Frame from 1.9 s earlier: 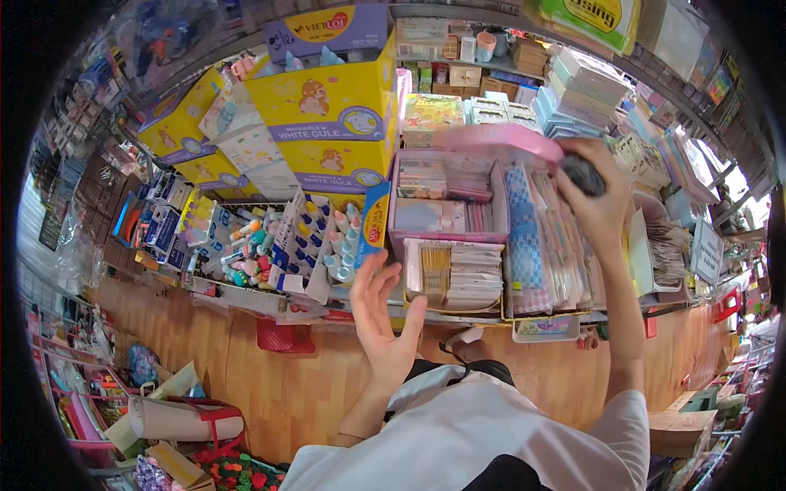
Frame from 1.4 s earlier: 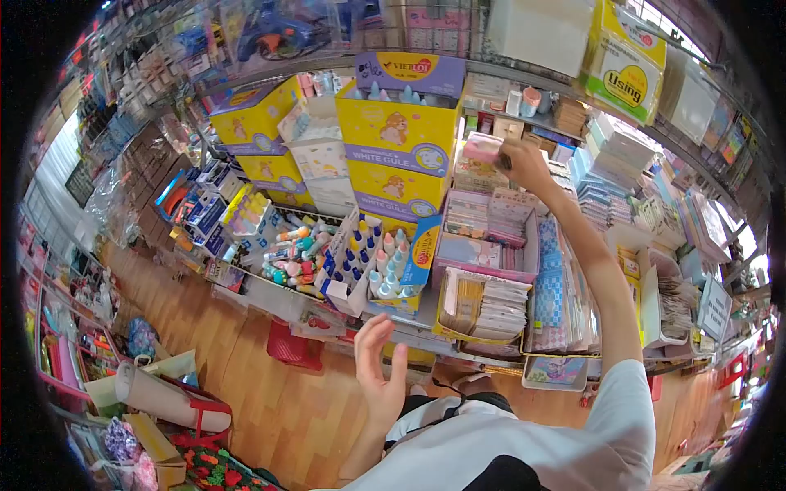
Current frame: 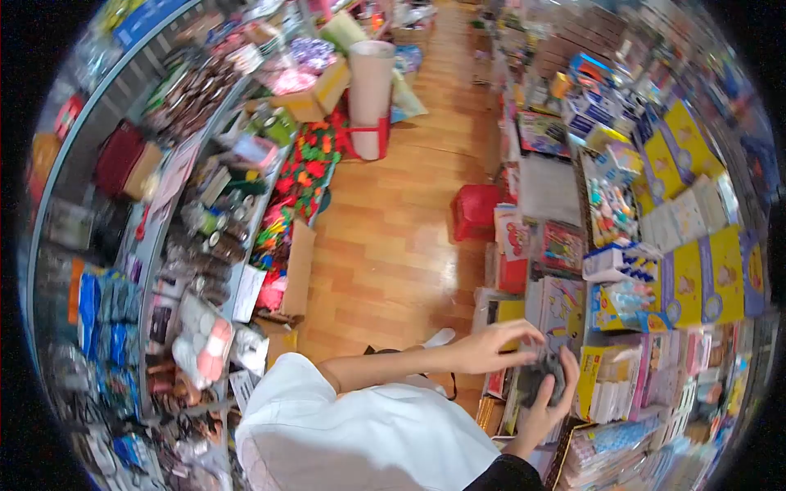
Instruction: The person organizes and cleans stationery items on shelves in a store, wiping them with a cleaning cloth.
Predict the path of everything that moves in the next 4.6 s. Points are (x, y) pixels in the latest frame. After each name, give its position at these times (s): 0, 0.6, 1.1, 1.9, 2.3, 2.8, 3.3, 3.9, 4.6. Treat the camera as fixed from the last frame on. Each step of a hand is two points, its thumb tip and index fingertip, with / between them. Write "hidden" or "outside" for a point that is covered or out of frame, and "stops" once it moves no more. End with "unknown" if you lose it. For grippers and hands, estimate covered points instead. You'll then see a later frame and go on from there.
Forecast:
grey cleaning cloth: (544, 374) (339, 240) (246, 189) (214, 151) (228, 140) (224, 148) (201, 155) (222, 140) (173, 171)
left hand: (529, 357)/(540, 339) (320, 237)/(320, 232) (230, 182)/(230, 177) (201, 151)/(187, 150) (223, 152)/(220, 158) (212, 141)/(215, 145) (192, 167)/(192, 158) (165, 212)/(169, 221) (176, 199)/(175, 200)
right hand: (547, 376)/(562, 356) (346, 244)/(347, 227) (258, 205)/(265, 194) (229, 148)/(220, 156) (225, 133)/(227, 136) (239, 137)/(236, 136) (214, 149)/(206, 146) (222, 139)/(223, 136) (172, 188)/(165, 186)

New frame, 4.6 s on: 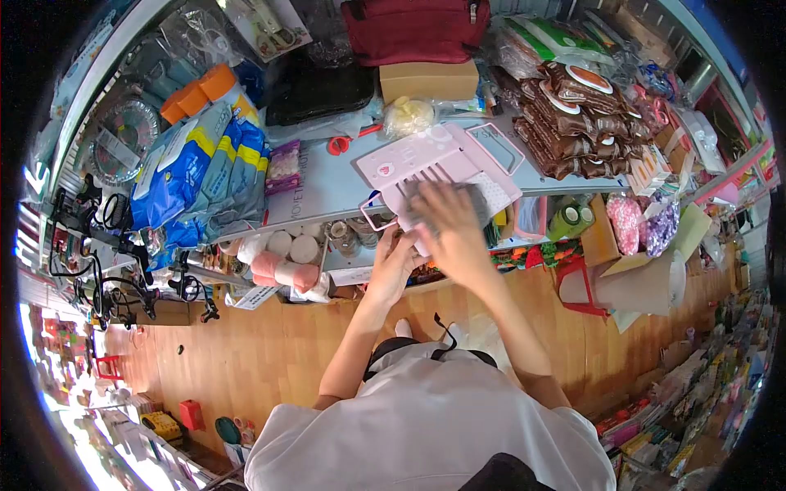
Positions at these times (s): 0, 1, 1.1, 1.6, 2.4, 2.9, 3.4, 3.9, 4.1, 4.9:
grey cleaning cloth: (452, 206) (460, 151) (489, 181) (436, 161) (465, 206) (583, 288) (557, 273) (507, 198) (454, 216) (430, 172)
pink bear book stand: (436, 182) (428, 190) (429, 186) (435, 187) (433, 183) (450, 185) (445, 131) (439, 188) (439, 190) (438, 205)
left hand: (409, 234)/(409, 216) (411, 231)/(410, 210) (408, 230)/(408, 210) (408, 230)/(406, 207) (386, 260)/(380, 229) (388, 212)/(412, 184) (381, 145)/(377, 161) (384, 205)/(394, 209) (388, 233)/(390, 243) (389, 236)/(396, 246)
right hand: (420, 228)/(419, 199) (454, 159)/(457, 139) (480, 197)/(484, 174) (403, 173)/(404, 148) (479, 225)/(468, 199) (604, 296)/(591, 281) (578, 276)/(561, 267) (507, 225)/(504, 190) (421, 245)/(416, 209) (396, 203)/(387, 174)

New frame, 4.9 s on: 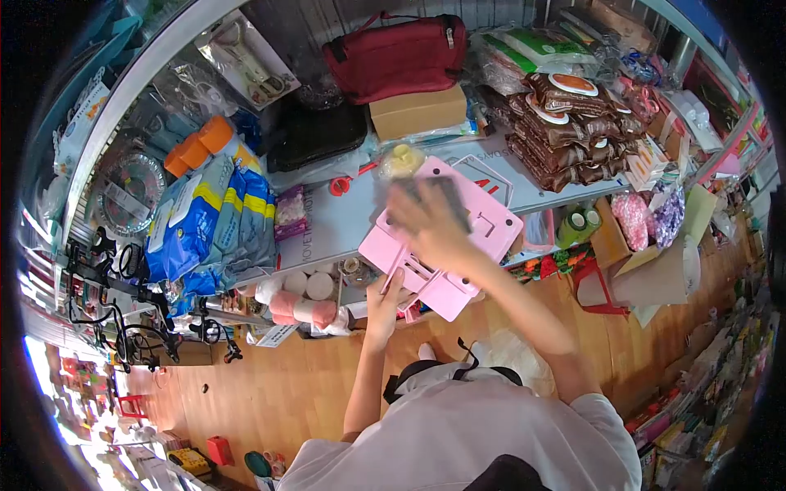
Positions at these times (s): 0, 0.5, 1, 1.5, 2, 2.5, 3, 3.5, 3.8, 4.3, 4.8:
grey cleaning cloth: (430, 204) (460, 196) (452, 269) (448, 318) (535, 329) (542, 341) (544, 346) (564, 378) (563, 363) (560, 333) (569, 336)
pink bear book stand: (441, 236) (431, 240) (431, 229) (423, 247) (432, 261) (469, 277) (488, 274) (467, 270) (466, 274) (479, 262) (480, 268)
left hand: (398, 270)/(406, 279) (398, 272)/(405, 266) (399, 272)/(408, 267) (393, 281)/(405, 275) (365, 305)/(375, 310) (372, 316)/(416, 282) (409, 360)/(460, 300) (447, 333)/(456, 309) (461, 339)/(465, 322) (432, 340)/(435, 308) (421, 343)/(420, 307)
right hand: (401, 238)/(388, 212) (487, 213)/(475, 187) (439, 311)/(423, 285) (458, 335)/(444, 320) (568, 304)/(534, 264) (551, 284)/(534, 284) (558, 288)/(535, 289) (535, 387)/(523, 359) (473, 352)/(502, 289) (602, 283)/(583, 275) (603, 289)/(590, 267)

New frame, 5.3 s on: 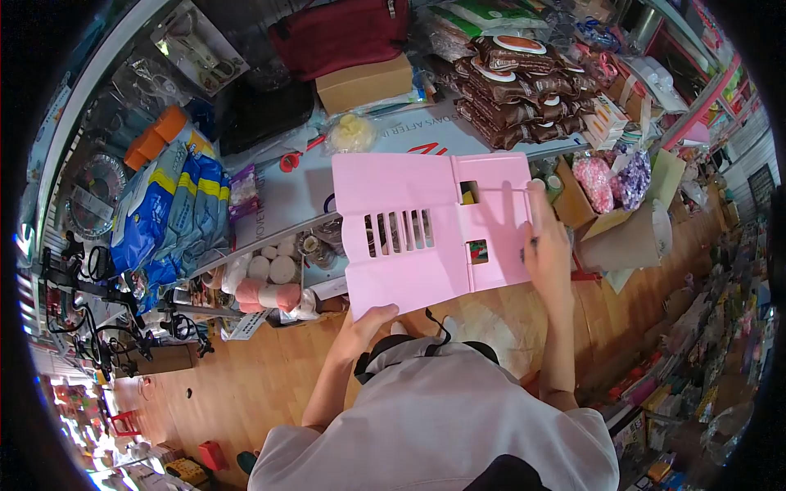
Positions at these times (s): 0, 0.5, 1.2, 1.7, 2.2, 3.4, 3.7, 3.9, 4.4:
grey cleaning cloth: (529, 250) (500, 259) (512, 250) (507, 255) hidden hidden hidden hidden hidden
pink bear book stand: (436, 231) (432, 228) (432, 235) (430, 239) (469, 243) (516, 259) (506, 263) (498, 263) (497, 255)
left hand: (391, 307)/(391, 283) (391, 300)/(392, 283) (397, 307)/(397, 293) (403, 315)/(398, 303) (444, 399)/(443, 303) (362, 294)/(417, 277) (348, 296)/(409, 273) (336, 294)/(412, 274) (336, 280)/(420, 267)
right hand: (530, 232)/(525, 189) (489, 256)/(473, 211) (457, 267)/(436, 215) (449, 269)/(439, 220) (475, 272)/(482, 219) (482, 295)/(491, 245) (482, 295)/(490, 245) stops

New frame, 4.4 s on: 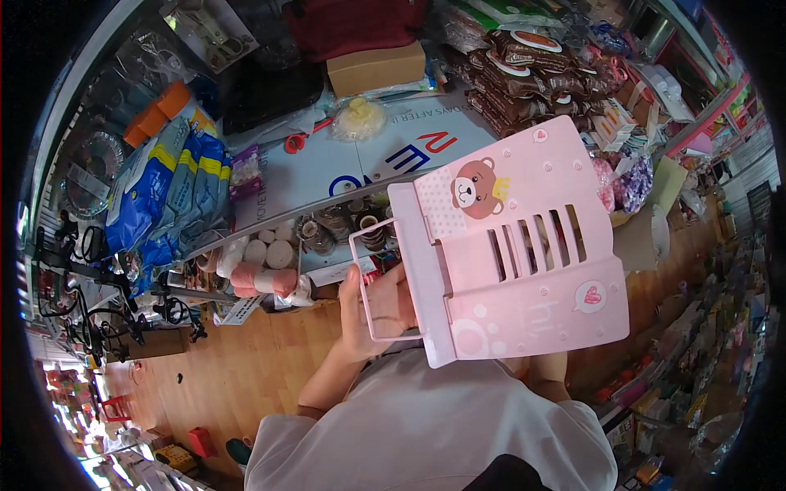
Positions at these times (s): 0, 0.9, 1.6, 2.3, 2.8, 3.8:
pink bear book stand: (510, 245) (494, 253) (481, 260) (486, 253) (476, 252) (440, 258)
left hand: (347, 264)/(429, 255) (345, 287)/(412, 250) (355, 251)/(406, 250) (356, 241)/(408, 244) (402, 264)/(381, 222) (385, 263)/(365, 227)
right hand: (486, 285)/(496, 235) (480, 283)/(486, 233) (470, 288)/(475, 238) (470, 288)/(472, 238) (466, 288)/(463, 239) (465, 278)/(458, 230)

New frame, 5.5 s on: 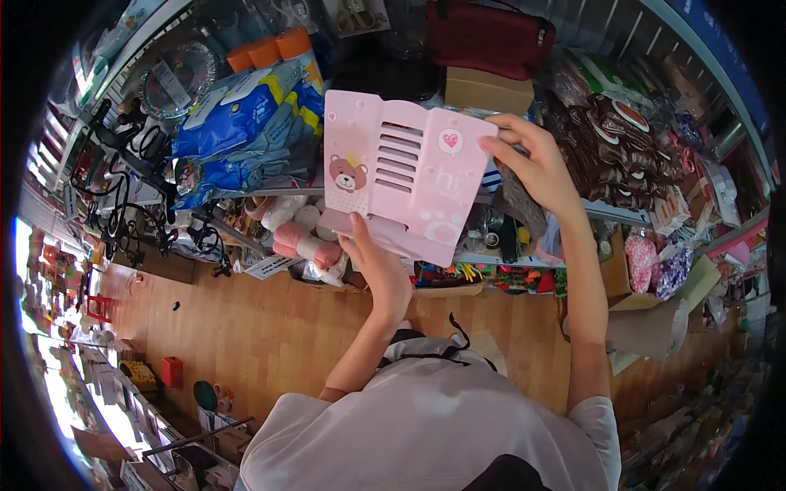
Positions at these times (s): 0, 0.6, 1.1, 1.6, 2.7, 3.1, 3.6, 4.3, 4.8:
grey cleaning cloth: (522, 196) (486, 143) (480, 138) (498, 174) (585, 324) (598, 324) (583, 311) (604, 245) (537, 185)
pink bear book stand: (402, 176) (400, 143) (399, 132) stops
brown wet wipes pack: (623, 119) (623, 119) (623, 119) (623, 119) (638, 125) (641, 129) (647, 126) (552, 186) (556, 188)
left hand: (352, 221)/(345, 211) (389, 187)/(380, 191) (390, 183)/(382, 198) (401, 209)/(403, 213) (633, 131)/(625, 79) (630, 149)/(635, 95) (634, 144)/(635, 88) (539, 213)/(528, 144) (509, 210)/(507, 150)
right hand: (486, 144)/(482, 131) (459, 95)/(455, 93) (457, 88)/(456, 85) (496, 118)/(485, 116) (607, 304)/(598, 299) (614, 299)/(606, 300) (595, 281)/(588, 280) (604, 248)/(607, 239) (505, 205)/(511, 166)

